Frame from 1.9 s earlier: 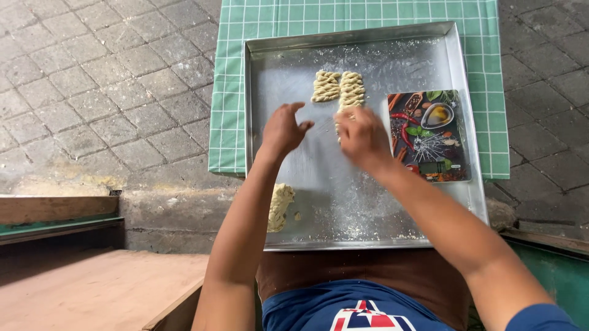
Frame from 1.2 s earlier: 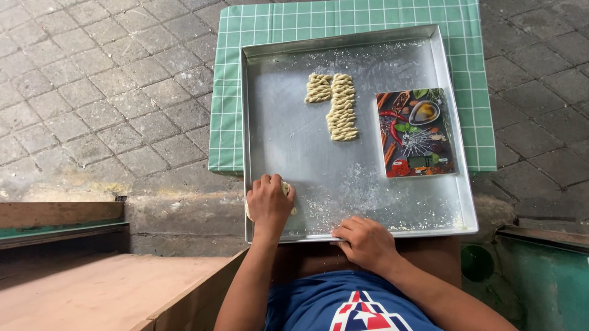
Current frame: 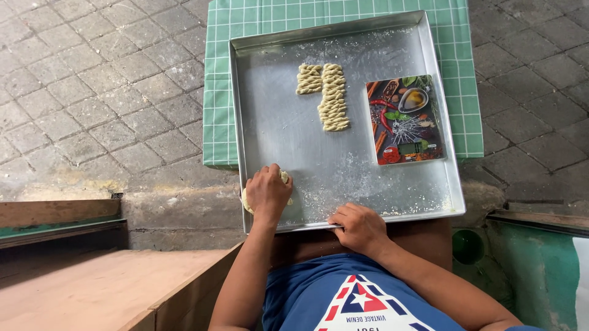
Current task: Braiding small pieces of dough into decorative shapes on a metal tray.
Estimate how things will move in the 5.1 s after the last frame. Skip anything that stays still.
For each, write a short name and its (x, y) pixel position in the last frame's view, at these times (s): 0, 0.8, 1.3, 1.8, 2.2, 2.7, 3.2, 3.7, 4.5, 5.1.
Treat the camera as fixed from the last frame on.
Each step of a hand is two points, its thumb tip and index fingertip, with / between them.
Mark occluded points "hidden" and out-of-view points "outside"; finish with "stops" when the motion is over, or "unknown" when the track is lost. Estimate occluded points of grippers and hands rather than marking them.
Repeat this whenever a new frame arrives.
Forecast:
large lump of dough: (269, 189) (277, 176) (285, 180) (283, 173) (285, 166) (302, 168) (276, 160) (291, 162) (283, 176) (294, 185)
left hand: (289, 180)/(277, 178) (279, 163)/(274, 180) (300, 186)/(291, 173) (289, 164)/(282, 166) (292, 171)/(283, 155) (309, 177)/(302, 163) (291, 171)/(278, 158) (299, 169)/(294, 151) (292, 173)/(276, 176) (302, 197)/(293, 174)

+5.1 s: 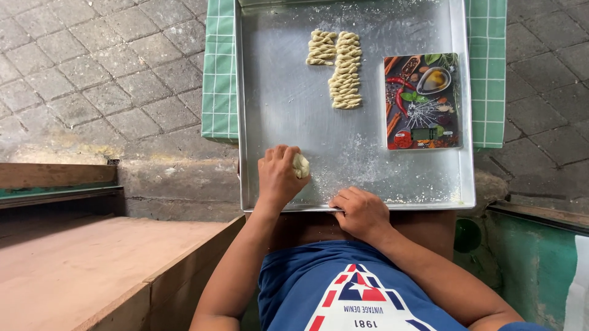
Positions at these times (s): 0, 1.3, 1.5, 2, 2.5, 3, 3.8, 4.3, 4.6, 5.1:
large lump of dough: (297, 165) (297, 156) (295, 155) (286, 149) (301, 155) (280, 150) (300, 166) (298, 166) (308, 153) (290, 152)
left hand: (304, 178)/(297, 154) (306, 157)/(300, 152) (302, 144)/(295, 144) (302, 148)/(288, 137) (310, 157)/(301, 150) (287, 150)/(275, 148) (306, 159)/(297, 158) (316, 148)/(313, 151) (323, 149)/(310, 147) (294, 156)/(285, 150)

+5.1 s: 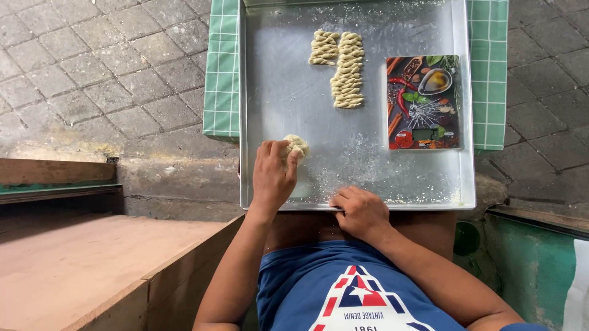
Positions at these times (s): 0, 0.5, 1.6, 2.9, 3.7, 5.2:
large lump of dough: (293, 149) (305, 155) (303, 190) (300, 175) (287, 164) (286, 165)
small piece of dough: hidden hidden hidden (325, 181) (463, 106) (437, 101)
left hand: (297, 153)/(288, 147) (314, 166)/(309, 149) (292, 155)/(297, 160) (283, 149)/(279, 155) (282, 145)/(272, 137) (283, 144)/(277, 143)
right hand: (332, 208)/(338, 209) (334, 208)/(339, 208) (310, 181)/(315, 168) (326, 186)/(323, 174) (462, 110)/(467, 99) (439, 99)/(445, 88)

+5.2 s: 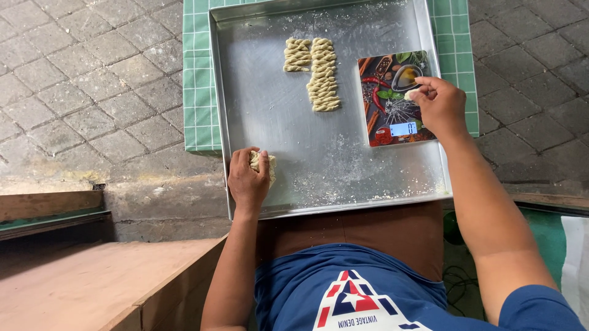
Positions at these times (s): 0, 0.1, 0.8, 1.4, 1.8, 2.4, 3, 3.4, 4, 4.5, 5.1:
small piece of dough: (410, 95) (410, 93) (410, 88) (409, 86) (388, 108) (328, 181) (397, 118) (406, 100) (414, 100) stops
left hand: (264, 152)/(258, 152) (264, 152)/(258, 152) (263, 153)/(258, 151) (273, 158)/(248, 139) (297, 163)/(291, 148) (328, 182)/(329, 181) (265, 155)/(263, 153) (255, 156)/(255, 150) (256, 155)/(256, 153) stops
right hand: (412, 93)/(415, 82) (410, 92)/(416, 82) (441, 85)/(438, 76) (410, 86)/(415, 76) (386, 112)/(388, 108) (330, 177)/(327, 175) (393, 120)/(392, 117) (407, 96)/(410, 93) (445, 90)/(440, 84) (447, 89)/(441, 84) (418, 96)/(416, 92)

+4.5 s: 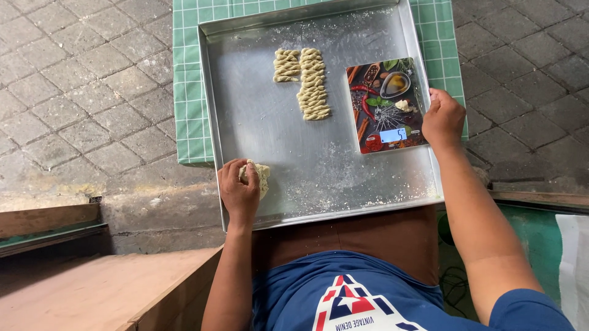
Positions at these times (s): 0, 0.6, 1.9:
small piece of dough: (403, 106) (401, 105) (332, 174)
left hand: (250, 165)/(249, 164) (250, 163)/(250, 163) (323, 191)/(316, 175)
right hand: (435, 95)/(429, 89) (406, 103)/(405, 99) (338, 173)/(341, 165)

